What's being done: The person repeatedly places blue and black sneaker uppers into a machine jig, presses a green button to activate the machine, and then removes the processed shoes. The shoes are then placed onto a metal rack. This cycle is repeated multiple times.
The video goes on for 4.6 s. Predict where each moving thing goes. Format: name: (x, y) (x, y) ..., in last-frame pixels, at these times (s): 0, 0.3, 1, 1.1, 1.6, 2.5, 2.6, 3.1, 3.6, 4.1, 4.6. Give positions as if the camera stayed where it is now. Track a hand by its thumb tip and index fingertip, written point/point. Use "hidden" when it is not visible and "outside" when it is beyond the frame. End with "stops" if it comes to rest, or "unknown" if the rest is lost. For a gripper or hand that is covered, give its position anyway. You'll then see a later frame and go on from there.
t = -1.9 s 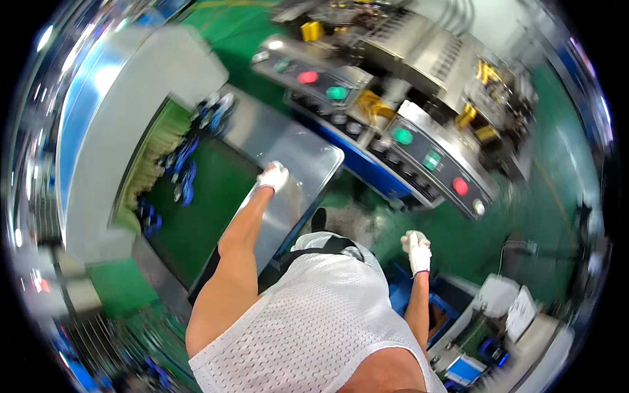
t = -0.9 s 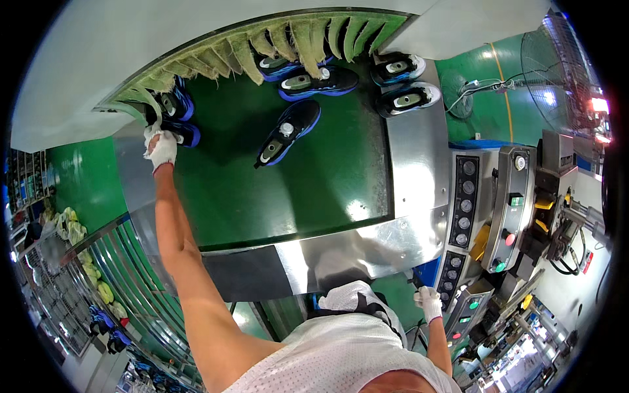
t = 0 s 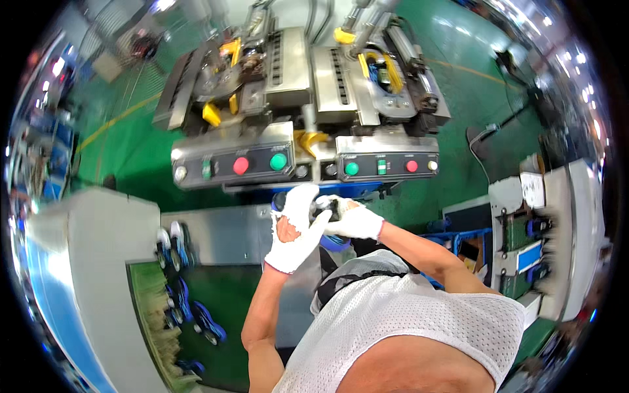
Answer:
black and blue sneaker: (319, 222) (411, 167) (442, 146) (438, 127) (369, 78) (389, 63) stops
black and blue sneaker: (379, 73) (379, 73) (374, 76) (376, 71) (309, 229) (280, 243) stops
black and blue sneaker: (208, 323) (208, 323) (208, 323) (208, 323) (208, 323) (208, 323) (208, 323) (224, 316) (281, 259) (334, 135) (331, 131)
left hand: (320, 215)/(310, 194) (367, 112)/(355, 90) (374, 66)/(360, 68) (377, 65)/(358, 65) (307, 243)/(286, 236) (287, 252)/(263, 247) (244, 275)/(229, 272) (230, 315)/(218, 319) (273, 266)/(258, 248) (281, 186)/(270, 175) (231, 133)/(223, 121)
right hand: (323, 229)/(320, 208) (416, 182)/(410, 182) (445, 167)/(444, 174) (442, 145)/(439, 149) (358, 70)/(364, 72) (350, 173)/(342, 146) (353, 171)/(344, 143) (357, 222)/(352, 199) (290, 231)/(283, 250) (361, 148)/(332, 138) (354, 146)/(331, 140)

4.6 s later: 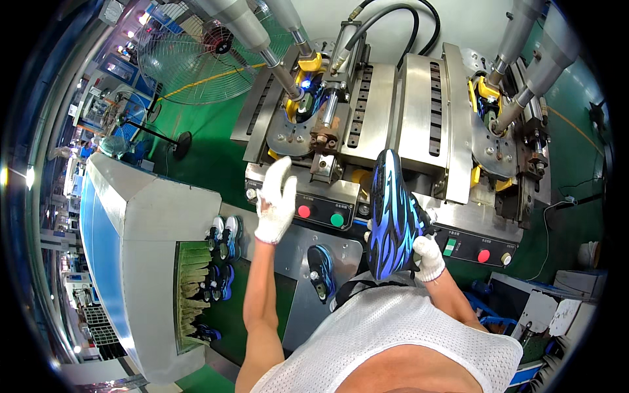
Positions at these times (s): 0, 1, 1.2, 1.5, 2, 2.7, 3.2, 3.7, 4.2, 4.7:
black and blue sneaker: (321, 272) (321, 272) (321, 272) (321, 272) (321, 272) (321, 272) (325, 268) (390, 299) (490, 391) (513, 388)
black and blue sneaker: (393, 216) (381, 195) (320, 138) (317, 102) (345, 82) (290, 120) (290, 120) hidden hidden hidden
black and blue sneaker: (309, 98) (282, 95) (227, 160) (228, 256) (260, 278) (264, 308) (260, 301) (372, 323) hidden hidden
left hand: (291, 182)/(286, 165) (286, 100)/(265, 86) (258, 177)/(236, 161) (268, 270)/(251, 260) (303, 295)/(280, 296) (315, 288)/(300, 286) (317, 291)/(302, 287) (361, 298)/(347, 281) (487, 360)/(498, 338) (530, 355)/(540, 339)
right hand: (409, 244)/(392, 220) (390, 221)/(390, 215) (332, 145)/(334, 138) (309, 96)/(316, 93) (331, 91)/(336, 88) (347, 218)/(330, 196) (326, 278)/(344, 275) (383, 305)/(385, 308) (477, 391)/(476, 392) (511, 390)/outside

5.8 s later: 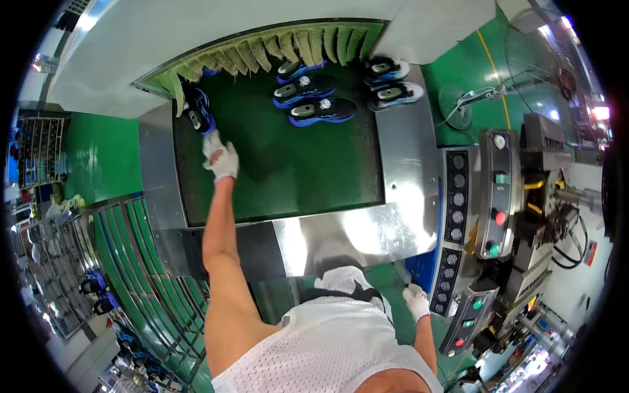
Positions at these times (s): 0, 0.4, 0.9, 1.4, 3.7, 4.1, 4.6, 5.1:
black and blue sneaker: (200, 111) (197, 119) (325, 202) (456, 300) (517, 304) stops
black and blue sneaker: (322, 112) (322, 112) (322, 112) (322, 112) (322, 112) (318, 121) (393, 219) (481, 285)
left hand: (229, 144)/(217, 131) (192, 116)/(188, 107) (321, 208)/(318, 198) (495, 304)/(511, 297) (387, 197)/(385, 173) (319, 134)/(319, 119) (386, 223)/(386, 202) (479, 260)/(496, 241)
right hand: (406, 292)/(413, 286) (409, 280)/(417, 276) (356, 245)/(367, 228) (454, 320)/(459, 305) (449, 285)/(474, 279) (417, 298)/(436, 291) (433, 275)/(426, 265) (481, 297)/(480, 281)

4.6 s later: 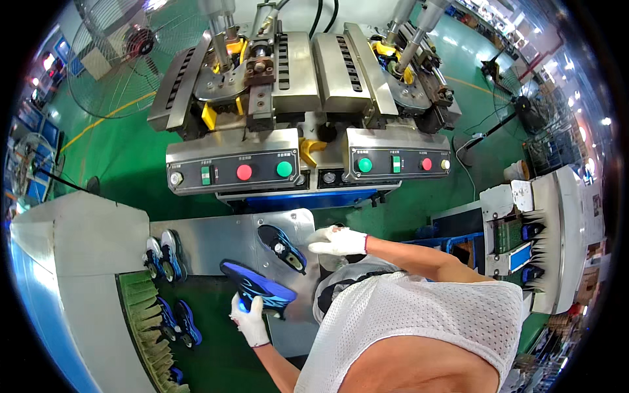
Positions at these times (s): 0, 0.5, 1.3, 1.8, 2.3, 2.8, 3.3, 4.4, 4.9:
black and blue sneaker: (282, 248) (282, 248) (282, 248) (282, 248) (282, 248) (282, 248) (282, 248) (281, 245) (398, 231)
black and blue sneaker: hidden (255, 40) (255, 40) (240, 63) (204, 56) (238, 274) (257, 276) (254, 272) (370, 230)
black and blue sneaker: (258, 287) (325, 189) (341, 143) (352, 149) (275, 92) (244, 85) (244, 86) hidden hidden
left hand: (257, 299)/(243, 293) (283, 210)/(262, 187) (230, 105)/(225, 92) (235, 86)/(218, 81) (208, 130)/(179, 124) (258, 289)/(235, 293) (278, 282)/(260, 291) (280, 276)/(259, 279) (354, 249)/(327, 236)
right hand: (312, 250)/(312, 242) (341, 185)/(323, 185) (368, 157)/(344, 152) (370, 167)/(358, 156) (287, 98)/(283, 99) (238, 85)/(240, 82) (238, 80)/(244, 75) (296, 257)/(296, 238) (385, 243)/(395, 234)

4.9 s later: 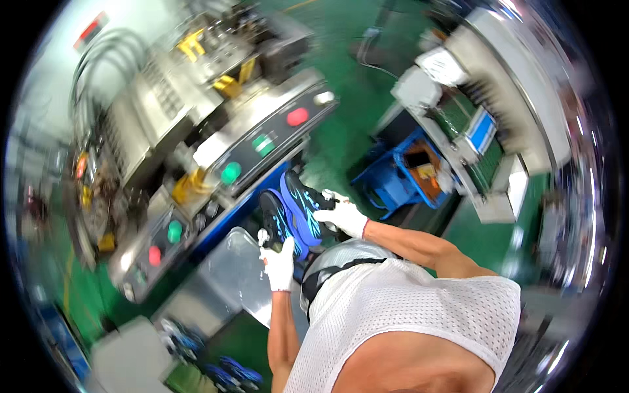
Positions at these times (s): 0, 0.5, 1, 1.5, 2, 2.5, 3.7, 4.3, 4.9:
black and blue sneaker: (307, 208) (510, 151) (510, 121) (493, 142) (493, 142) (493, 142) (493, 142) hidden hidden
black and blue sneaker: (278, 224) (445, 119) (461, 106) hidden hidden hidden (476, 86) hidden hidden
black and blue sneaker: (193, 41) (193, 41) (193, 41) (193, 41) (193, 41) (193, 41) (193, 41) (216, 78) (212, 107)
black and blue sneaker: outside outside outside outside outside outside (255, 207) (330, 106) (233, 60)
left hand: (291, 239)/(263, 239) (448, 136)/(434, 115) (459, 124)/(451, 108) (234, 317)/(235, 321) (278, 375)/(276, 382) outside (217, 188)/(191, 175) (225, 72)/(207, 75) (211, 137)/(192, 130)
right hand: (316, 215)/(324, 196) (483, 175)/(492, 180) (495, 134)/(506, 137) (330, 193)/(325, 186) (300, 209)/(293, 199) (297, 200)/(294, 188) (274, 209)/(266, 197) (349, 126)/(346, 127) (237, 57)/(238, 60)

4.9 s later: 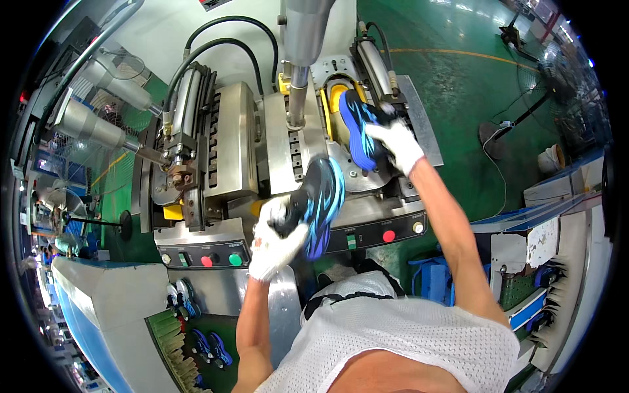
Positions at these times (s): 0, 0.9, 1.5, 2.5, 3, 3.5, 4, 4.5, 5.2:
black and blue sneaker: (316, 206) (263, 293) (267, 301) stops
black and blue sneaker: hidden hidden hidden (154, 179) (154, 179) (187, 154) (151, 198) (206, 322) (241, 329)
black and blue sneaker: (363, 129) (350, 97) (350, 97) (350, 97) (350, 97) (350, 97) (350, 97) hidden hidden
black and blue sneaker: (220, 350) (220, 350) (226, 346) (264, 277) (263, 243) (277, 245) (229, 223) (216, 141) (169, 199)
left hand: (303, 226)/(288, 203) (280, 291)/(262, 292) (232, 348)/(222, 347) (231, 291)/(217, 276) (187, 232)/(179, 219) (201, 159)/(185, 154) (168, 199)/(153, 194) (235, 324)/(223, 325) (268, 320)/(257, 323)
right hand: (368, 130)/(369, 128) (316, 236)/(311, 207) (358, 272)/(352, 244) (287, 280)/(280, 271) (285, 257)/(274, 245) (293, 272)/(292, 244) (244, 234)/(248, 224) (208, 137)/(210, 130) (187, 224)/(181, 197)

